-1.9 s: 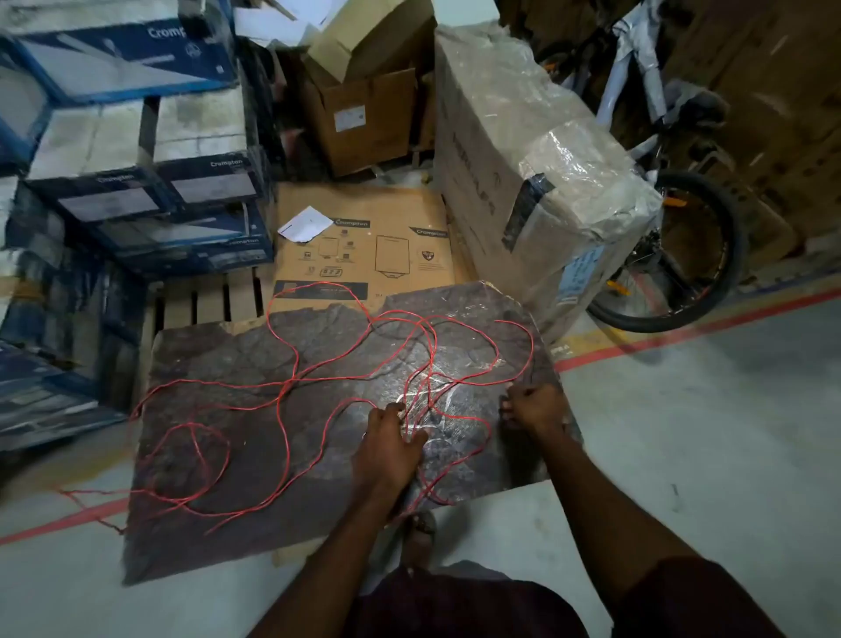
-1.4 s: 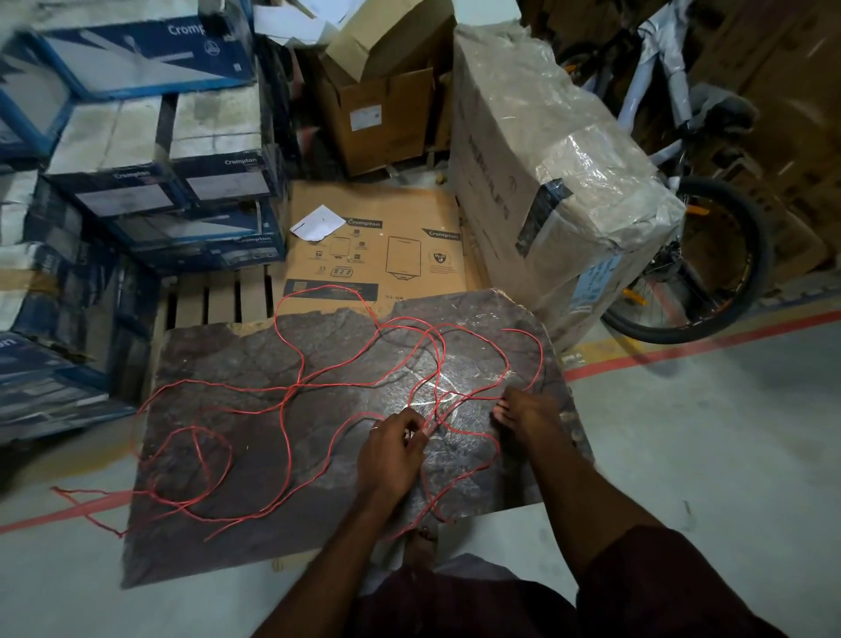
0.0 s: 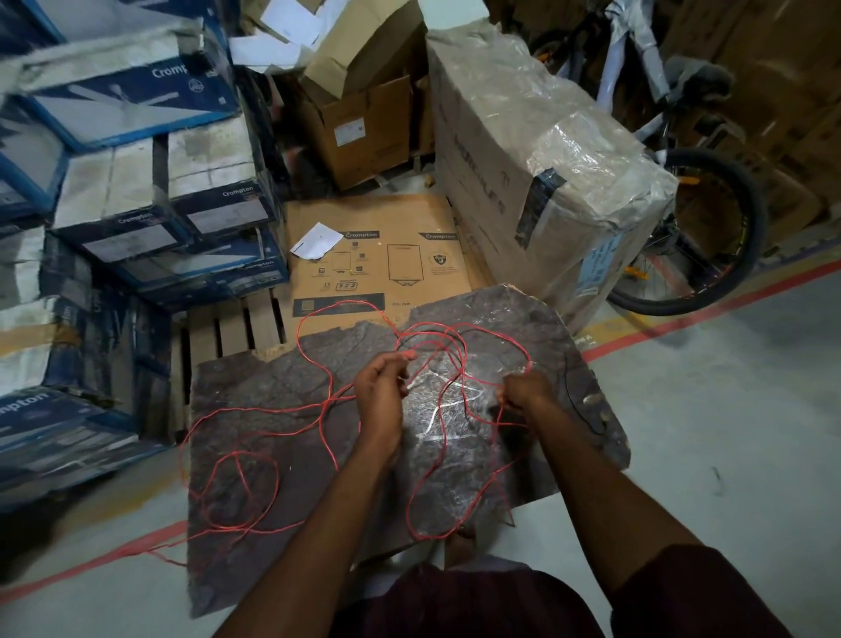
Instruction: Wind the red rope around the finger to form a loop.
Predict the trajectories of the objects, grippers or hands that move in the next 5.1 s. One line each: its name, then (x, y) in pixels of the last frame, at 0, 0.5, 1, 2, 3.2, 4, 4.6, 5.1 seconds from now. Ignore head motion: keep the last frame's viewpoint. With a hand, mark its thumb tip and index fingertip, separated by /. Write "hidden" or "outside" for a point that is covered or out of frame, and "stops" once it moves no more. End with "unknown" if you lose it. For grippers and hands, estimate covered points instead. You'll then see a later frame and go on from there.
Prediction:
red rope: (381, 388) (378, 367) (382, 389) (380, 411) (364, 370) (397, 368) (296, 306) (300, 332)
left hand: (402, 366)/(414, 358) (359, 330)/(371, 326) (388, 376)/(402, 377) (406, 429)/(382, 446) (417, 419)/(419, 396) (402, 338)/(400, 357) (127, 135)/(134, 155) (293, 281)/(293, 307)
right hand: (503, 384)/(500, 395) (509, 374)/(519, 380) (509, 420)/(524, 426) (508, 409)/(517, 419) (549, 260)/(530, 258) (445, 300)/(434, 288) (384, 368)/(393, 394) (365, 243)/(344, 263)

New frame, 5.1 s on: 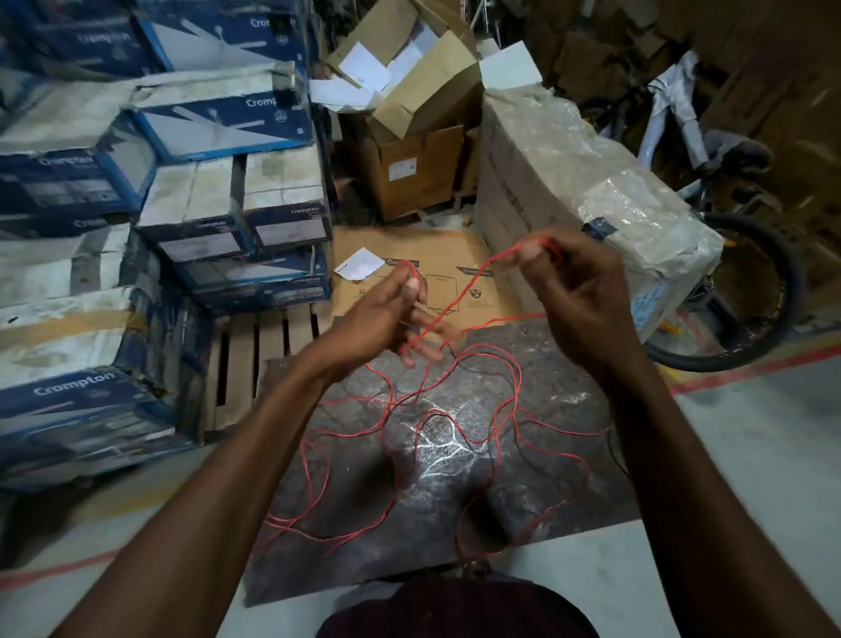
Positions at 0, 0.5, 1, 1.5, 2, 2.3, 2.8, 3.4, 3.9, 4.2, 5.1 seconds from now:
red rope: (434, 322) (414, 307) (348, 261) (337, 216) (355, 320) (364, 318) (301, 187) (371, 279) (356, 286) (296, 229) (350, 350)
left hand: (421, 280)/(419, 302) (407, 299)/(434, 287) (332, 215)/(339, 216) (364, 190)/(373, 207) (362, 290)/(394, 280) (367, 304)/(434, 289) (279, 137)/(309, 109) (384, 294)/(403, 293) (347, 270)/(418, 261) (260, 173)/(303, 141) (372, 340)/(363, 373)
right hand: (517, 248)/(499, 263) (486, 253)/(484, 273) (489, 322)/(483, 344) (444, 346)/(415, 346) (480, 265)/(471, 260) (456, 220)/(458, 225) (417, 351)/(417, 368) (475, 295)/(459, 275) (449, 256)/(449, 273) (439, 328)/(430, 350) (474, 276)/(473, 262)

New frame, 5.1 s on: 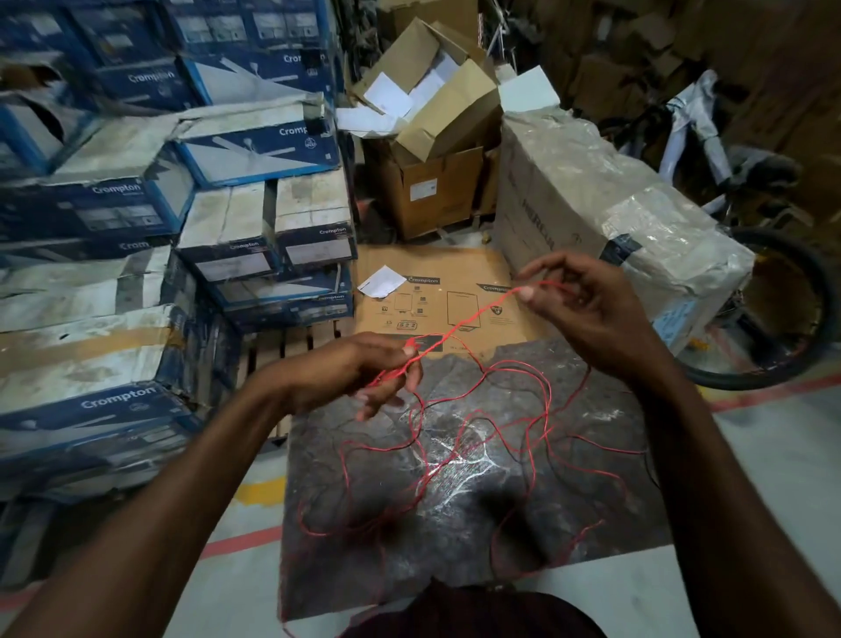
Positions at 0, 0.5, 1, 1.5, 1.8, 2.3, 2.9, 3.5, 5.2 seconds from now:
red rope: (398, 366) (400, 316) (345, 255) (345, 245) (355, 311) (430, 376) (347, 255) (413, 333) (391, 423)
left hand: (418, 356)/(411, 387) (384, 277)/(370, 288) (313, 215)/(326, 217) (386, 252)/(394, 260) (385, 315)/(392, 328) (420, 347)/(492, 359) (323, 207)/(359, 193) (437, 334)/(452, 319) (436, 383)/(476, 411)
right hand: (516, 295)/(516, 282) (476, 313)/(468, 325) (493, 347)/(503, 367) (470, 380)/(438, 374) (492, 331)/(466, 316) (463, 296)/(468, 311) (462, 426)/(458, 447) (500, 322)/(496, 319) (496, 364)/(519, 362)

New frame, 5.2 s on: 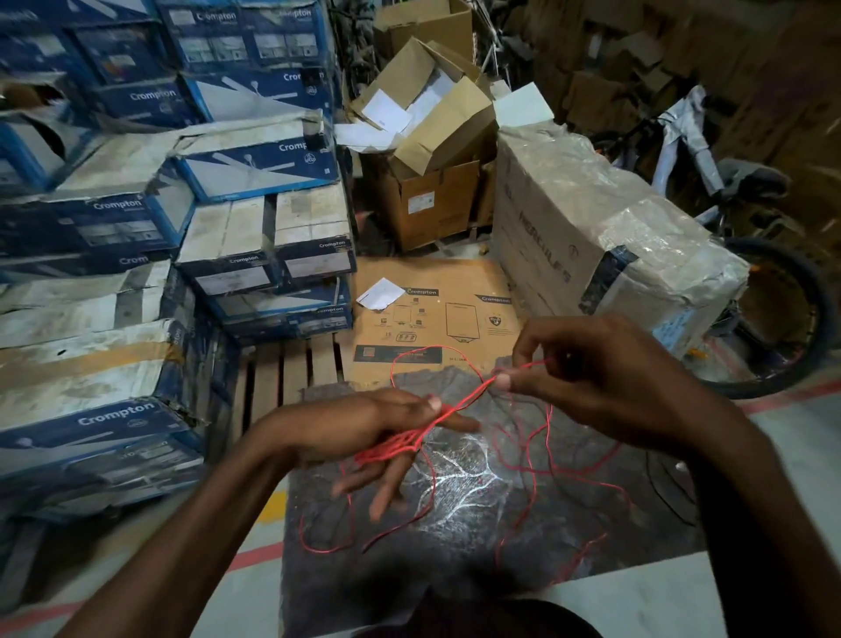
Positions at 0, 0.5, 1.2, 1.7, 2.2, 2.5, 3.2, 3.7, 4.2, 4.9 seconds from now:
red rope: (398, 441) (351, 353) (337, 254) (410, 372) (363, 339) (277, 278) (241, 205) (345, 323) (378, 322) (365, 275)
right hand: (503, 382)/(525, 379) (515, 319)/(524, 352) (469, 402)/(475, 416) (483, 307)/(492, 306) (469, 274)/(466, 284) (468, 277)/(472, 291) (458, 310)/(442, 296) (502, 249)/(495, 247) (455, 277)/(446, 290) (459, 376)/(484, 386)

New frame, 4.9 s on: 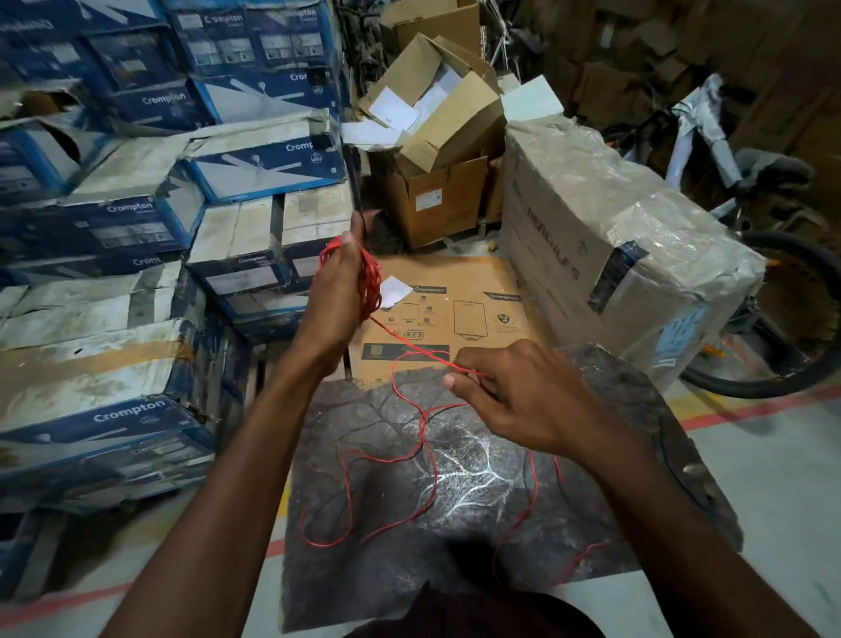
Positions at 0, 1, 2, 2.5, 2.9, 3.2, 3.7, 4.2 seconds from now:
red rope: (355, 276) (334, 305) (394, 366) (402, 372) (347, 306) (359, 308) (433, 340) (442, 366)
left hand: (343, 229)/(356, 210) (313, 270)/(381, 238) (400, 318)/(429, 319) (386, 320)/(371, 375) (313, 266)/(323, 299) (340, 258)/(372, 302) (426, 303)/(428, 361) (429, 318)/(408, 374)
right hand: (448, 377)/(475, 387) (434, 332)/(425, 349) (461, 305)/(455, 302) (456, 315)/(450, 320) (455, 414)/(424, 398) (444, 411)/(438, 406) (465, 326)/(462, 316) (463, 323)/(462, 324)

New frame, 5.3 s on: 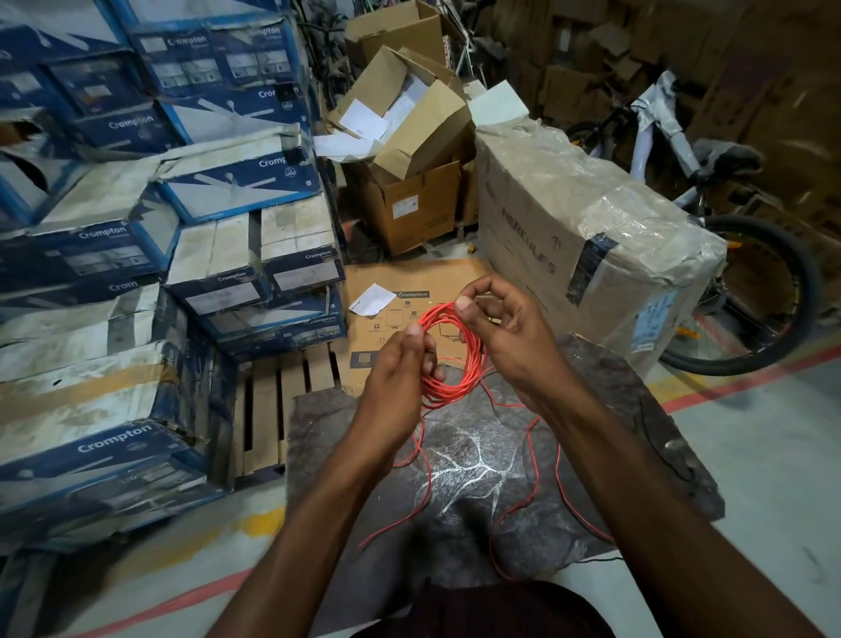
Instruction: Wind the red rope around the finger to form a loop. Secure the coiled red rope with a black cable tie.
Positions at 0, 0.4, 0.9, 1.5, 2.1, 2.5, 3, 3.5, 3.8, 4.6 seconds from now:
red rope: (449, 353) (454, 366) (533, 395) (594, 404) (595, 433) (592, 444) (582, 446) (568, 412) (540, 377) (495, 325)
black cable tie: (653, 447) (653, 447) (653, 447) (653, 447) (653, 447) (645, 452) (653, 444) (658, 407) (621, 379) (557, 347)
left hand: (417, 321)/(438, 353) (420, 335)/(437, 356) (503, 364)/(514, 378) (566, 387)/(578, 395) (571, 411)/(584, 420) (568, 425)/(578, 431) (559, 427)/(569, 434) (543, 391)/(552, 400) (514, 356)/(521, 366) (462, 296)/(474, 312)
right hand: (457, 301)/(461, 305) (475, 329)/(484, 335) (577, 358)/(578, 362) (668, 403)/(657, 404) (671, 429)/(665, 433) (651, 453)/(653, 460) (653, 435)/(655, 447) (663, 399)/(654, 391) (623, 382)/(616, 382) (536, 357)/(535, 349)

